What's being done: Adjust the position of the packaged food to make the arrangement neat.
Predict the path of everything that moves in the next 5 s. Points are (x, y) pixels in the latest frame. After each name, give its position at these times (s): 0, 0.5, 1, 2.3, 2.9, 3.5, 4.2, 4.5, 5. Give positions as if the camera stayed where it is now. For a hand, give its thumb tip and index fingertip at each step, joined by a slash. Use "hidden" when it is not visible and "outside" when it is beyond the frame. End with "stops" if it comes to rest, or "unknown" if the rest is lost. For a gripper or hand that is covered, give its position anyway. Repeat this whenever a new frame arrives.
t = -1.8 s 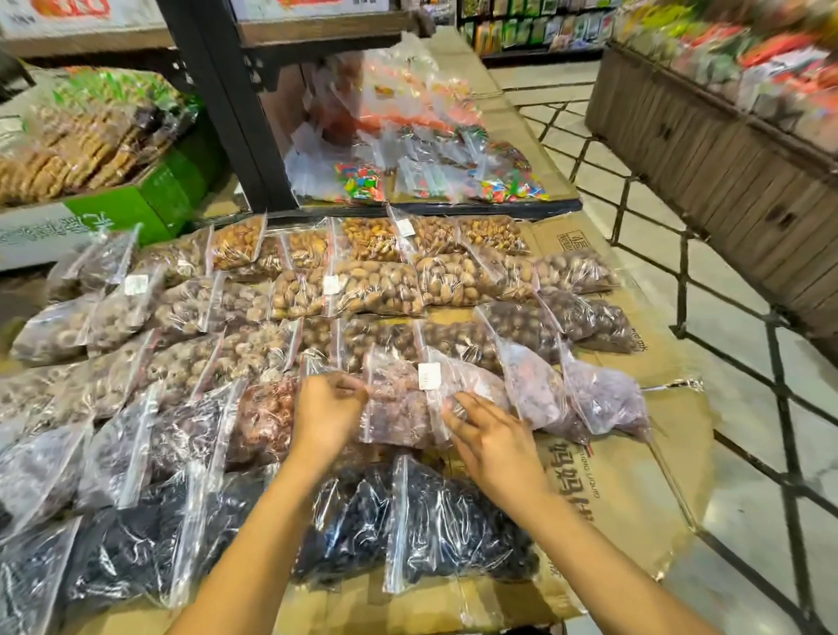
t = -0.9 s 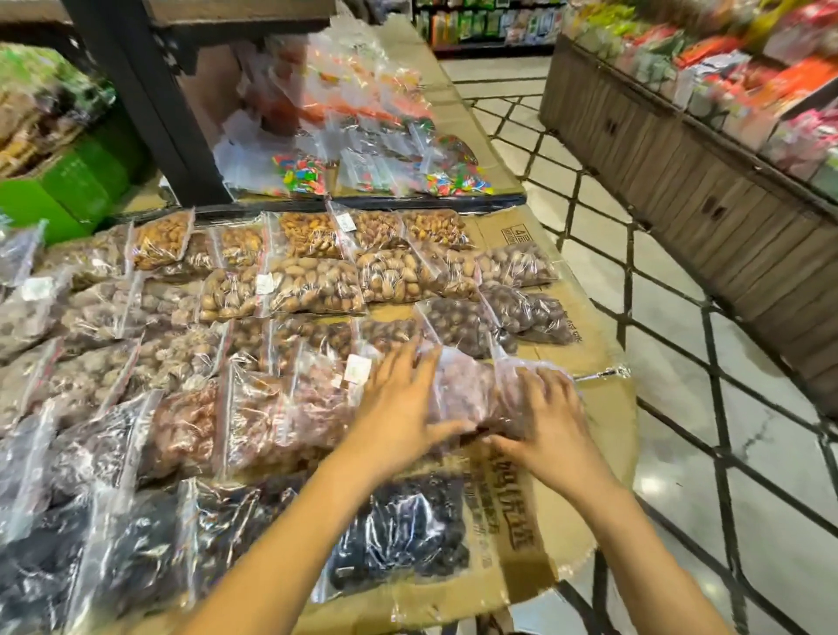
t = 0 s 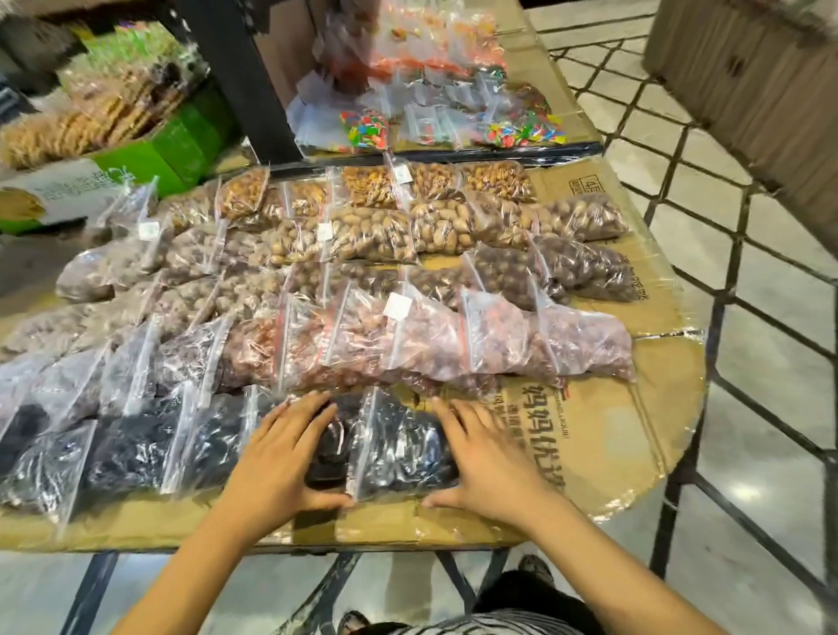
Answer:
bag of black dried fruit: (327, 443) (316, 442) (310, 445) (347, 446) (347, 446) (347, 446) (347, 446) hidden hidden
bag of black dried fruit: (134, 452) (134, 452) (134, 452) (176, 460) (121, 457) (159, 457) stops
bag of black dried fruit: (46, 471) (46, 471) (46, 471) (46, 471) (46, 471) outside outside outside outside
bag of black dried fruit: hidden outside outside outside (22, 455) (34, 466) (44, 470) (38, 459) (38, 459)
left hand: (360, 497)/(331, 411) (306, 486)/(327, 391) (305, 500)/(301, 385) (143, 505)/(176, 430) outside outside outside outside outside
right hand: (420, 496)/(432, 392) (390, 499)/(411, 415) (399, 495)/(410, 403) (160, 485)/(254, 410) (53, 458)/(99, 446) (80, 411)/(81, 419) (53, 370)/(60, 373) (3, 357)/(31, 357) (19, 346)/(9, 354)

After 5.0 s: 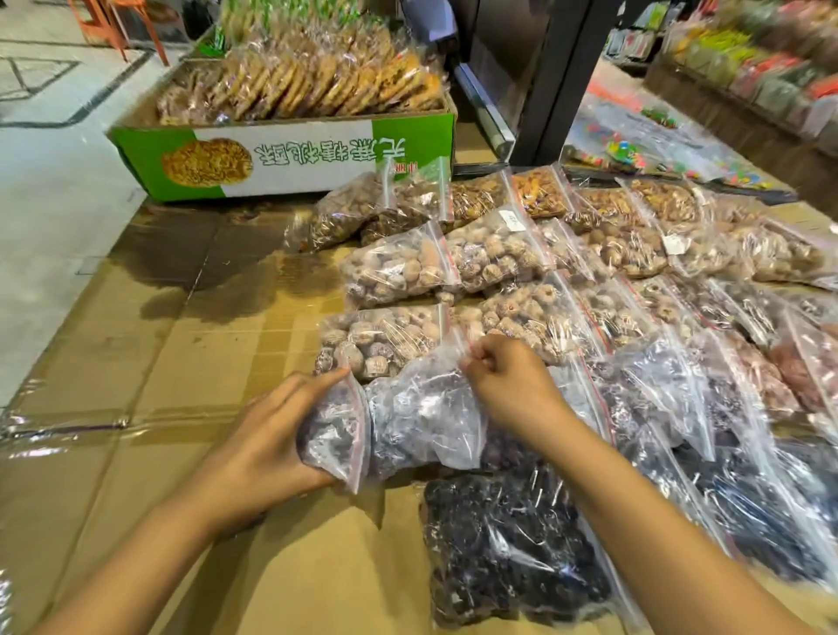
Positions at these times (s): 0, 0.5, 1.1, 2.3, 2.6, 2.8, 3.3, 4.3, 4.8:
bag of gray dried plums: (334, 432) (387, 401) (374, 407) (363, 404) stops
bag of gray dried plums: (426, 412) (457, 405) (461, 404) (453, 407) stops
bag of gray dried plums: (570, 406) (570, 406) (570, 406) (570, 406) (570, 406) (570, 406) (570, 406) (581, 399) (551, 409)
bag of round tan dried fruit: (382, 340) (382, 340) (382, 340) (463, 312) (451, 313) stops
bag of round tan dried fruit: (521, 321) (521, 321) (521, 321) (532, 318) (542, 318) stops
bag of round beige dried fruit: (395, 266) (395, 266) (395, 266) (395, 266) (408, 258) (412, 274) (419, 246) (384, 268) (384, 268)
labeled bag of round beige dried fruit: (498, 249) (498, 249) (498, 249) (498, 249) (492, 241) (486, 240) (481, 240) (490, 250) (490, 250)
left hand: (354, 475)/(360, 359) (431, 482)/(405, 325) (371, 355)/(378, 297) (501, 298)/(459, 287) (448, 240)/(403, 206) (422, 305)/(397, 242) (452, 265)/(421, 222) (640, 435)/(610, 313) (668, 439)/(561, 367)
right hand: (464, 362)/(465, 374) (482, 358)/(487, 378) (488, 360)/(487, 370) (540, 306)/(557, 313) (544, 248)/(562, 254) (506, 237)/(521, 254) (493, 247)/(510, 255) (670, 401)/(717, 430) (698, 398)/(717, 405)

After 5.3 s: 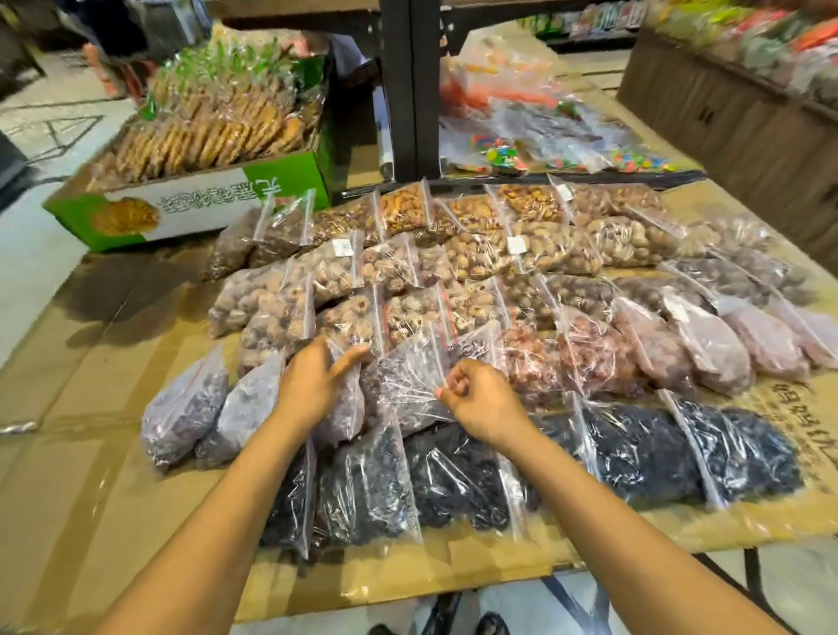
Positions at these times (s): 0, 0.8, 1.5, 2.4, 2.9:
labeled bag of pink dried fruit: (711, 347) (698, 339) (717, 332) (719, 334) (742, 345)
bag of reddish dried fruit: (655, 347) (650, 344) (627, 350) (636, 345) (669, 347)
bag of reddish dried fruit: (596, 354) (597, 350) (578, 360) (593, 350) (601, 356)
bag of black dried fruit: (740, 454) (740, 454) (740, 454) (740, 454) (709, 453)
left hand: (366, 350)/(339, 365) (608, 380)/(572, 289) (618, 391)/(589, 315) (628, 379)/(595, 302) (694, 519)/(637, 413)
right hand: (439, 388)/(449, 392) (655, 364)/(703, 328) (659, 392)/(620, 302) (655, 383)/(619, 304) (761, 525)/(711, 400)

